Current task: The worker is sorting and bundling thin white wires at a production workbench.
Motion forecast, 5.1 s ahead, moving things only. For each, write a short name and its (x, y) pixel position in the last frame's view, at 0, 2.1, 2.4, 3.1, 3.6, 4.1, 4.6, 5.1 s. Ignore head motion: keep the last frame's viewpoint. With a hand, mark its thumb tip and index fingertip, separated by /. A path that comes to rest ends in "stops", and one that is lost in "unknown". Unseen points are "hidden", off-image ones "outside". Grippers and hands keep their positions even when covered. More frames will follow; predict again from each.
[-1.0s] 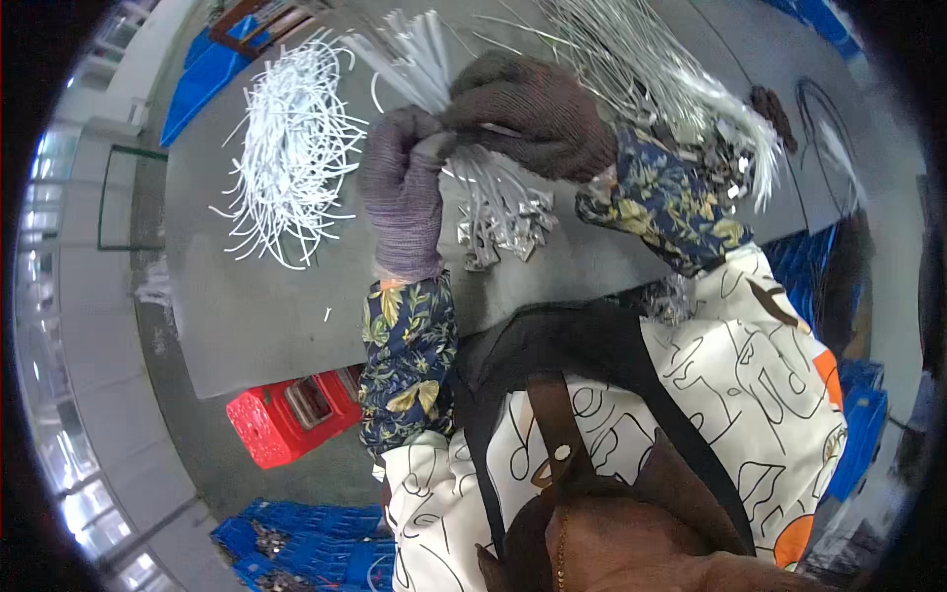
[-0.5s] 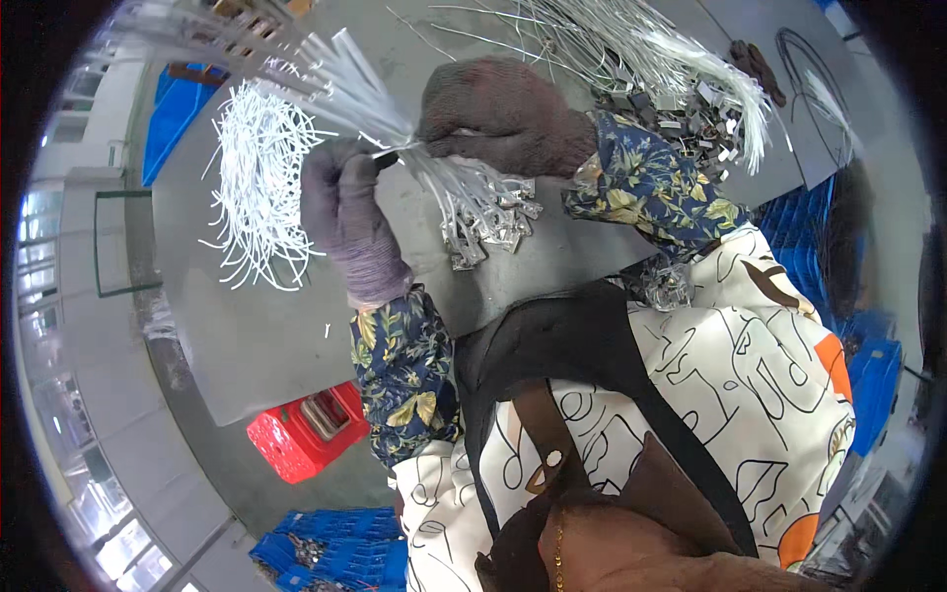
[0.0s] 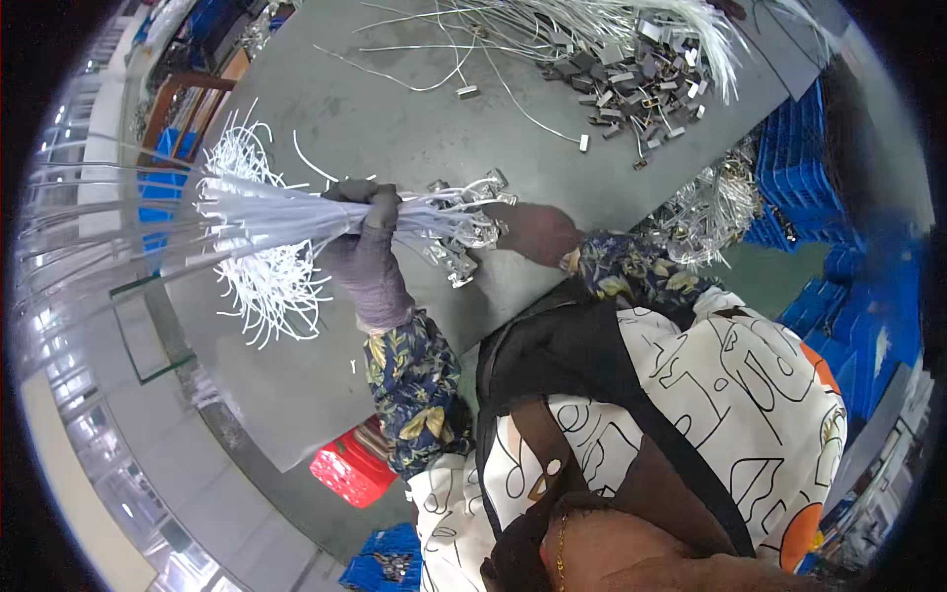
bundle of white-sleeved wires with metal ends: (333, 218) (405, 126) (355, 141) (359, 177) (365, 171) (316, 202) (276, 221) (230, 232)
left hand: (391, 199)/(359, 181) (495, 218)/(487, 217) (478, 213)/(467, 217) (378, 149)/(336, 154) (365, 162)/(341, 152) (271, 196)/(245, 166) (241, 206)/(214, 194) (153, 223)/(131, 207)
right hand: (503, 241)/(495, 216) (507, 245)/(505, 238) (502, 242)/(503, 243) (466, 208)/(464, 209) (456, 202)/(452, 206) (456, 208)/(456, 213) (417, 228)/(417, 229) (395, 229)/(391, 218)

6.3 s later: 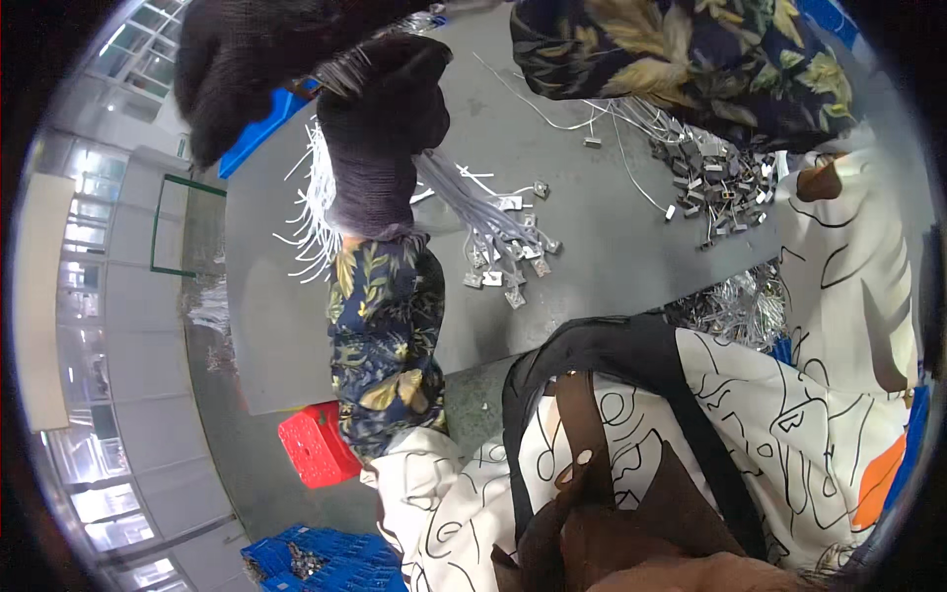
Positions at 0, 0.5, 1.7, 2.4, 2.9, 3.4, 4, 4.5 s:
bundle of white-sleeved wires with metal ends: (422, 160) (448, 127) (395, 161) (364, 205) (404, 146) (386, 167) (352, 139) (406, 200)
left hand: (415, 61)/(435, 53) (359, 62)/(390, 66) (278, 89)/(316, 91) (243, 153)/(254, 149) (360, 95)/(337, 97) (310, 122)/(327, 127) (339, 162)/(317, 103) (459, 202)/(433, 166)
right hand: (337, 120)/(282, 82) (507, 211)/(477, 170) (508, 272)/(504, 268) (508, 250)/(505, 230) (523, 209)/(522, 192) (511, 215)/(498, 200) (511, 234)/(500, 215) (550, 255)/(547, 234)

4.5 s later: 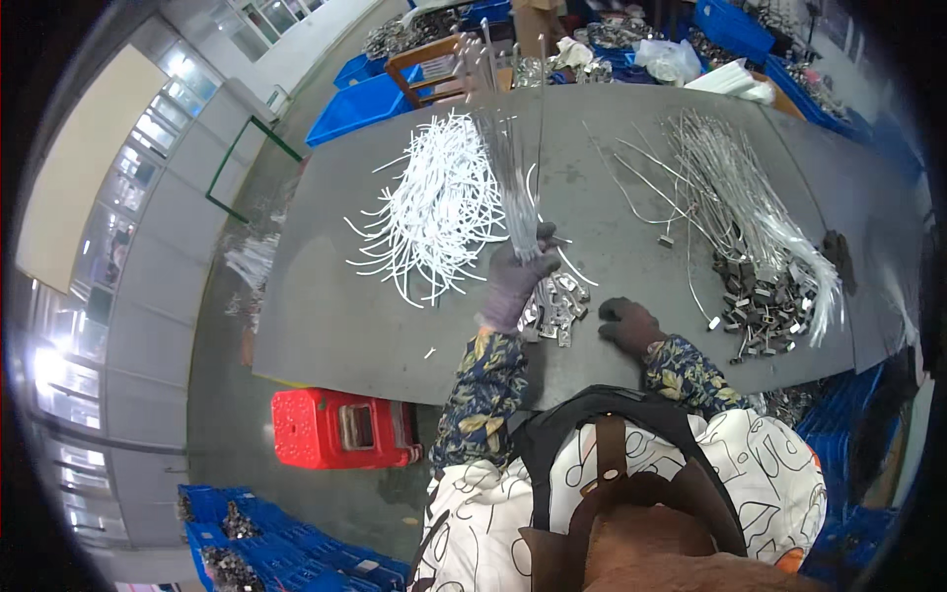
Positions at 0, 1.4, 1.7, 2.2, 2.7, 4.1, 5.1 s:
bundle of white-sleeved wires with metal ends: (525, 249) (294, 291) stops
white plastic tube: (553, 244) (553, 244) (576, 214) (594, 154) (637, 215) (577, 195) (559, 217)
thin metal wire with end block: (688, 255) (688, 255) (688, 255) (694, 218) (670, 274) (657, 338) (661, 350)
left hand: (557, 264)/(542, 224) (573, 286)/(561, 284) (569, 289)/(556, 292) (573, 254)/(570, 248) (641, 277)/(640, 282) (593, 230)/(591, 234) (581, 239)/(580, 242)
right hand: (605, 332)/(606, 312) (603, 378)/(613, 367) (630, 352)/(630, 350) (652, 285)/(653, 285) (622, 361)/(623, 357) (649, 500)/(648, 505) (652, 514)/(651, 515)

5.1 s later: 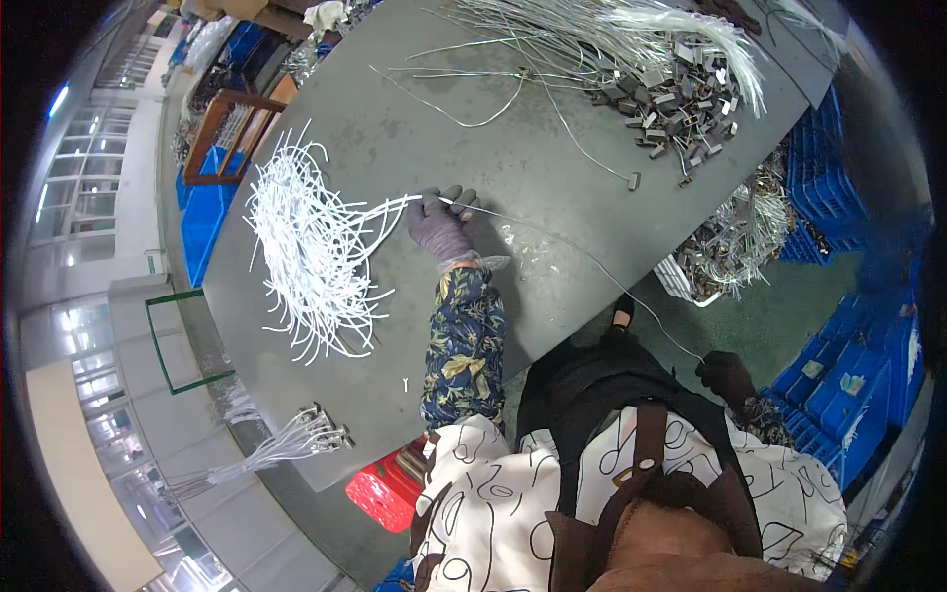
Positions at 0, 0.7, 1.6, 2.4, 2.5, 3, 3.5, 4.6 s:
white plastic tube: (377, 209) (381, 203) (397, 227) (415, 222) (438, 212) (441, 232) (538, 233) (487, 201)
thin metal wire with end block: (584, 252) (585, 262) (564, 263) (559, 291) (570, 284) (555, 290) (559, 255) (504, 207)
left hand: (432, 189)/(435, 192) (437, 202)/(444, 204) (463, 216)/(467, 218) (456, 214)/(468, 220) (487, 222)/(500, 231) (447, 224)/(458, 226) (560, 247)/(568, 252) (533, 220)/(537, 227)
right hand: (702, 378)/(703, 378) (704, 391)/(705, 386) (700, 392)/(703, 385) (704, 389)/(699, 380) (704, 390)/(698, 381) (709, 389)/(703, 383) (666, 347)/(658, 344) (614, 319)/(607, 307)

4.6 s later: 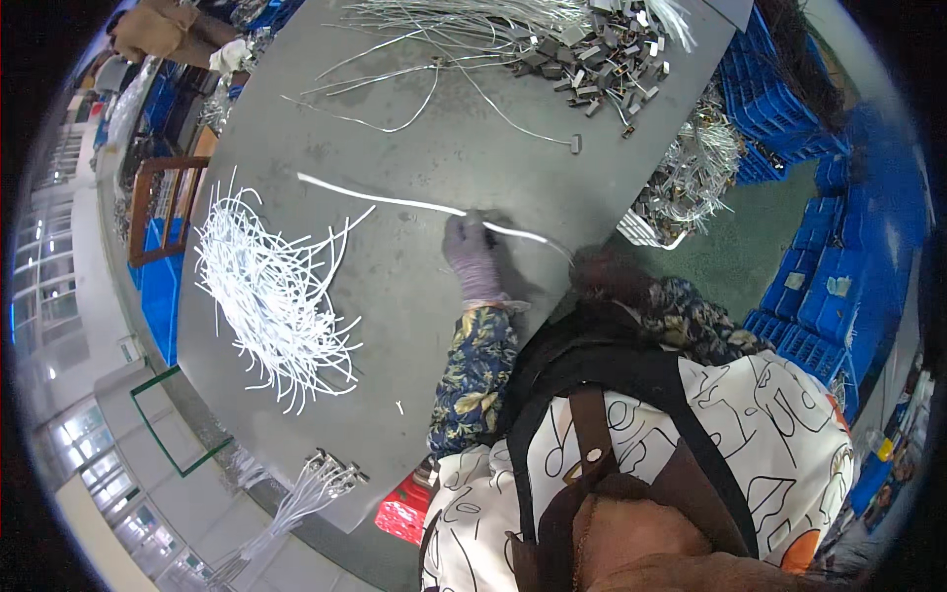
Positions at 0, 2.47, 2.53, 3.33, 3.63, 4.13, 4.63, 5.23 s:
white plastic tube: (426, 206) (384, 200) stops
thin metal wire with end block: (444, 209) (370, 187) stops
white plastic tube: (337, 255) (380, 140) (383, 135) (480, 182) (434, 159) (444, 184) stops
thin metal wire with end block: (476, 89) (600, 213) (609, 210) (520, 208) (432, 159) (438, 174) stops
white plastic tube: hidden hidden hidden (310, 245) (310, 245) (310, 245) (332, 228) (363, 201)
thin metal wire with end block: (379, 129) (379, 129) (379, 129) (379, 129) (379, 129) (379, 129) (389, 130) (526, 177)
left hand: (478, 213)/(483, 218) (443, 134)/(441, 131) (439, 132)/(437, 130) (545, 199)/(544, 200) (561, 203)/(566, 199) (378, 230)/(370, 231) (402, 228)/(405, 220) (449, 133)/(464, 136)
right hand: (583, 291)/(574, 280) (716, 290)/(710, 284) (717, 282)/(712, 277) (686, 269)/(684, 264) (583, 220)/(574, 212) (450, 117)/(438, 98) (427, 101)/(426, 89) (653, 273)/(648, 264)

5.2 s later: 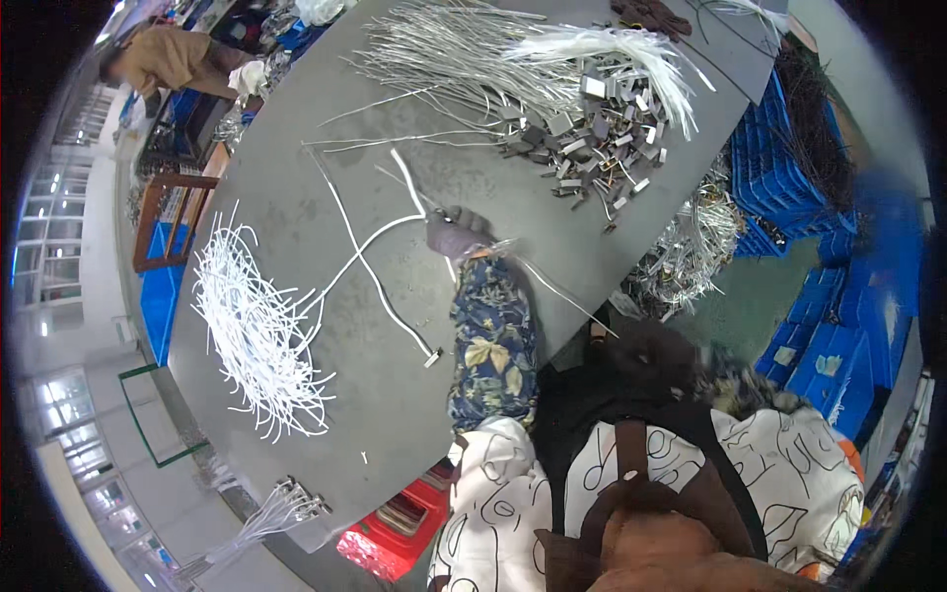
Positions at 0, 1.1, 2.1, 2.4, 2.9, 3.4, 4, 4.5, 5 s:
pile of white plastic tubes: (256, 333) (256, 333) (256, 333) (256, 333) (256, 333) (256, 333) (267, 312) (245, 330) (274, 314)
white plastic tube: (352, 260) (329, 249) (492, 268) (435, 219) (387, 252) (429, 229) (434, 209) stops
thin metal wire with end block: (511, 259) (547, 288) (518, 283) (465, 235) (412, 261) (416, 219) (423, 193) stops
left hand: (441, 204)/(455, 210) (399, 222)/(406, 221) (598, 304)/(596, 299) (530, 269)/(531, 268) (454, 273)/(463, 273) (345, 305)/(335, 306) (252, 354)/(236, 365) (277, 328)/(255, 319) (332, 373)/(315, 377)
right hand: (627, 367)/(623, 357) (691, 368)/(689, 367) (648, 333)/(642, 323) (630, 334)/(626, 325) (582, 332)/(577, 329) (515, 320)/(508, 304) (542, 296)/(543, 294) (532, 300)/(530, 295) (529, 301)/(529, 295)

